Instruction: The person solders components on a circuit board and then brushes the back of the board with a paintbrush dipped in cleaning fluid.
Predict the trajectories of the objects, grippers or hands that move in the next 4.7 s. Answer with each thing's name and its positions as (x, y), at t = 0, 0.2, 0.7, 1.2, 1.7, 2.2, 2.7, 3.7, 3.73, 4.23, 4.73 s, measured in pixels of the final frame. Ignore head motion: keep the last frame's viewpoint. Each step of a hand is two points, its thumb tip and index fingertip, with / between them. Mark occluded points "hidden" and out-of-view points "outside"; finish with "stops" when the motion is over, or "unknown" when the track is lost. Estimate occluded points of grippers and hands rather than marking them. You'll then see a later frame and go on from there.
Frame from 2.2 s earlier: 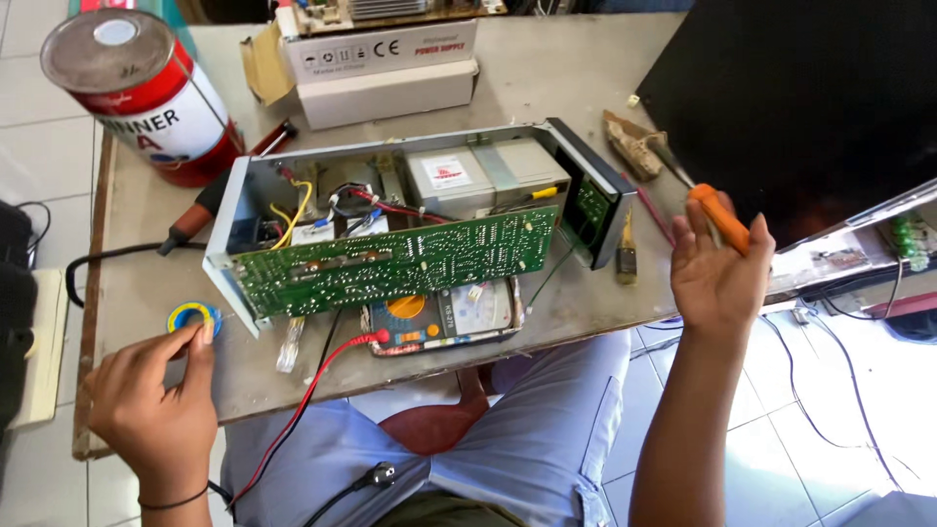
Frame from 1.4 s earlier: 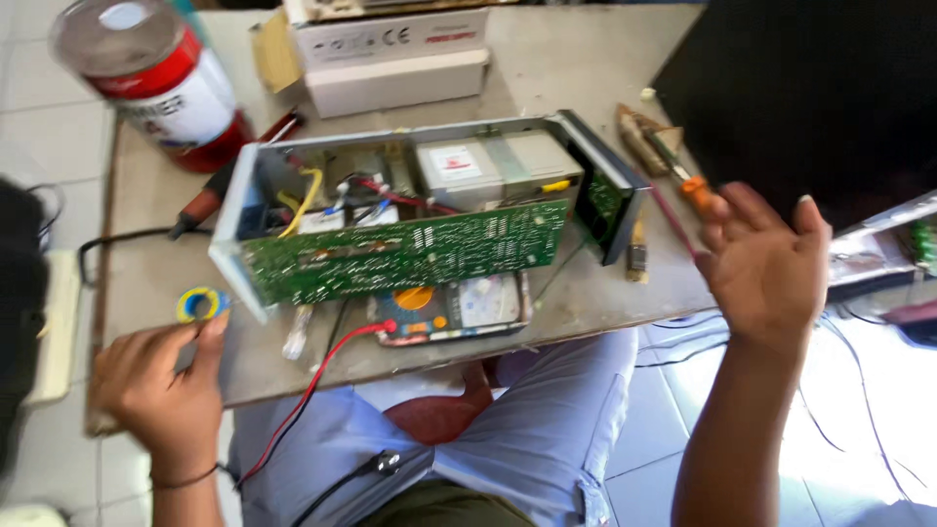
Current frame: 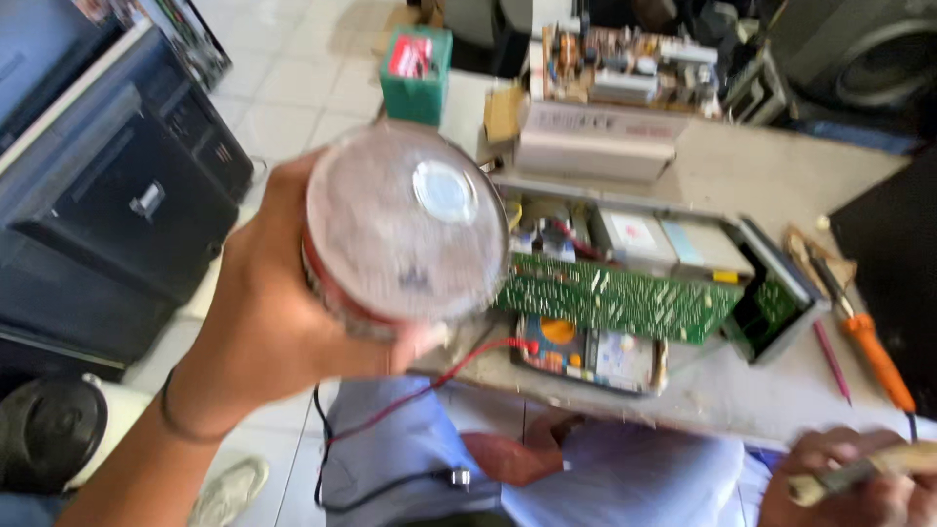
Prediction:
red and white thinner can: (403, 237) (443, 438) outside outside outside outside outside outside outside outside outside
wooden paintbrush with red tip: (878, 468) (808, 476) (576, 489) (578, 494) (563, 500) (557, 497) (563, 498) (553, 493) (551, 493) (545, 485) (558, 486)
left hand: (431, 363)/(361, 171) outside/(417, 332) outside/(461, 479) outside/(469, 492) outside/(459, 499) outside/(454, 504) outside/(455, 504) outside/(448, 504) outside/(449, 504) outside/(449, 505) outside/(457, 489)
right hand: (893, 473)/(893, 459) (779, 509)/(797, 443) (529, 505)/(544, 495) (527, 519)/(542, 512) (519, 516)/(533, 508) (511, 510)/(522, 508) (516, 510)/(525, 511) (505, 504)/(514, 508) (504, 502)/(514, 507) (503, 498)/(512, 505) (516, 497)/(520, 497)

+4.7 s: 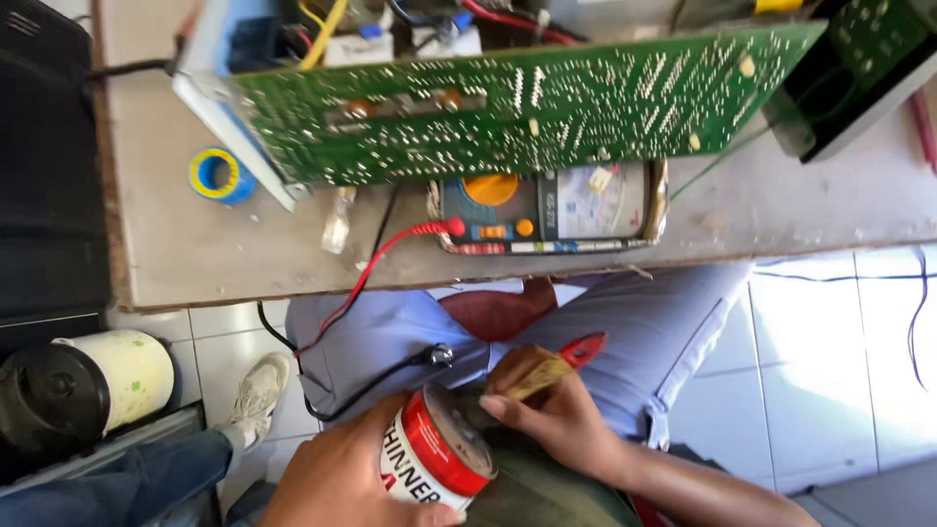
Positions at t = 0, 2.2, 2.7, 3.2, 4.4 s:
red and white thinner can: (425, 457) hidden hidden outside outside
wooden paintbrush with red tip: (536, 381) (658, 221) (650, 245) (636, 258) (523, 296)
right hand: (488, 400)/(496, 393) (610, 192)/(642, 179) (596, 197)/(622, 188) (592, 188)/(611, 181) (474, 203)/(480, 195)

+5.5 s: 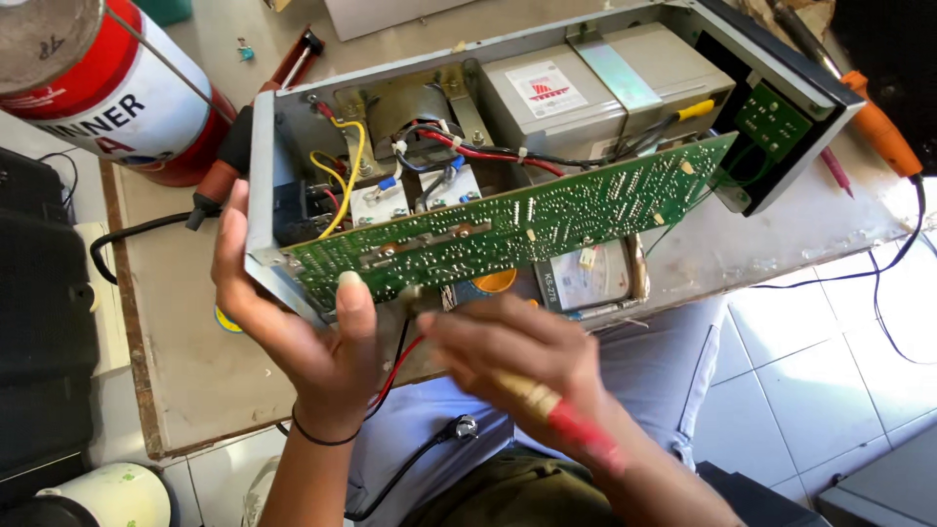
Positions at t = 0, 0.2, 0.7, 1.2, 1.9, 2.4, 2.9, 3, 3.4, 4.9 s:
wooden paintbrush with red tip: (520, 388) (544, 389) (661, 313) (764, 271) (701, 265) (769, 263) (633, 267) (574, 279) (605, 255) (590, 270)
left hand: (343, 284)/(229, 220) (326, 290)/(234, 214) (337, 289)/(240, 214) (338, 288)/(243, 221) (339, 297)/(247, 225) (337, 313)/(253, 224) (347, 309)/(263, 223) (348, 310)/(260, 222) (363, 313)/(273, 224) (345, 312)/(259, 226)
right hand: (453, 366)/(451, 352) (467, 368)/(470, 331) (693, 285)/(686, 286) (865, 195)/(895, 170) (751, 260)/(757, 229) (799, 225)/(810, 207) (669, 246)/(676, 221) (605, 270)/(619, 243) (650, 260)/(650, 234) (618, 250)/(621, 228)

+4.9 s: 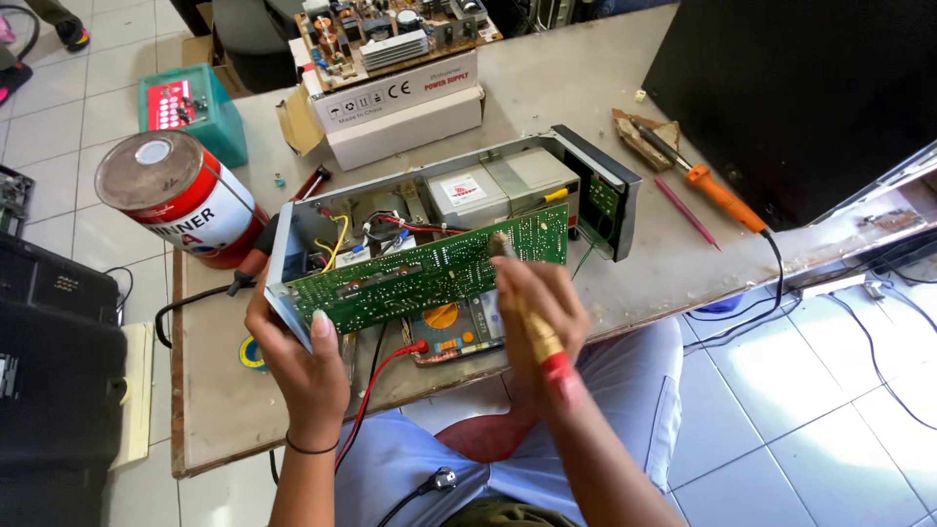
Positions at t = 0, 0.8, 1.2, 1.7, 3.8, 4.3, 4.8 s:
wooden paintbrush with red tip: (536, 325) (550, 326) (557, 326) (517, 332) (154, 141) stops
orange-handled soldering iron: (697, 176) (697, 176) (697, 176) (697, 176) (686, 178) (861, 172) (620, 307)
blue and yellow solder spool: (253, 353) (253, 353) (253, 353) (253, 353) (253, 353) (253, 353) (240, 387)
right hand: (498, 282)/(495, 266) (512, 284)/(509, 271) (513, 276)/(510, 264) (488, 288)/(490, 279) (693, 201)/(712, 183) (843, 201)/(833, 202) (619, 324)/(605, 324)

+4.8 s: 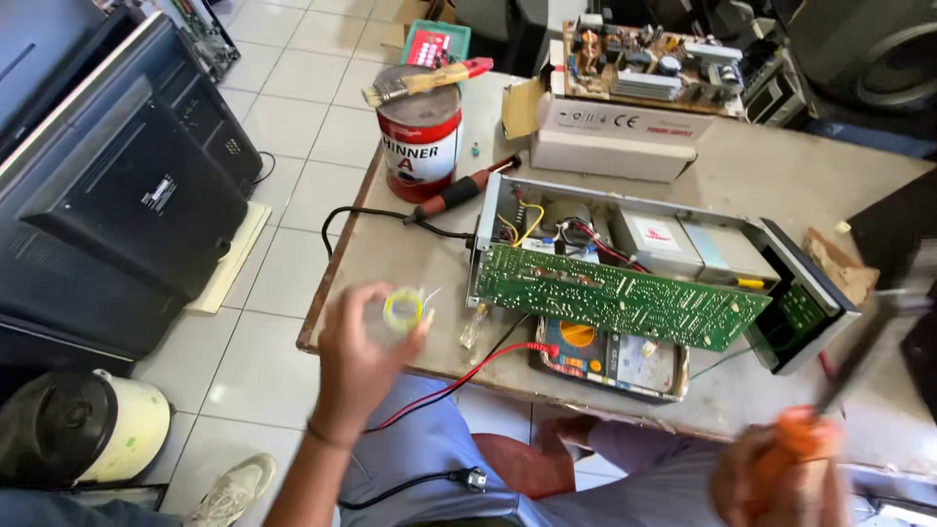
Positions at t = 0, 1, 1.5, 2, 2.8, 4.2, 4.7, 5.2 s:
orange-handled soldering iron: (808, 429) (700, 426) (751, 429) (741, 414) (721, 415) (714, 415) stops
blue and yellow solder spool: (404, 309) (565, 464) (619, 465) (596, 352) (626, 339) stops
left hand: (432, 321)/(396, 296) (621, 470)/(608, 449) (668, 487)/(661, 462) (639, 332)/(628, 336) (656, 313)/(660, 319) stops
right hand: (797, 444)/(771, 435) (613, 459)/(664, 468) (660, 457)/(715, 473) (724, 434)/(740, 417) (718, 436)/(730, 413) (711, 436)/(721, 416) stops

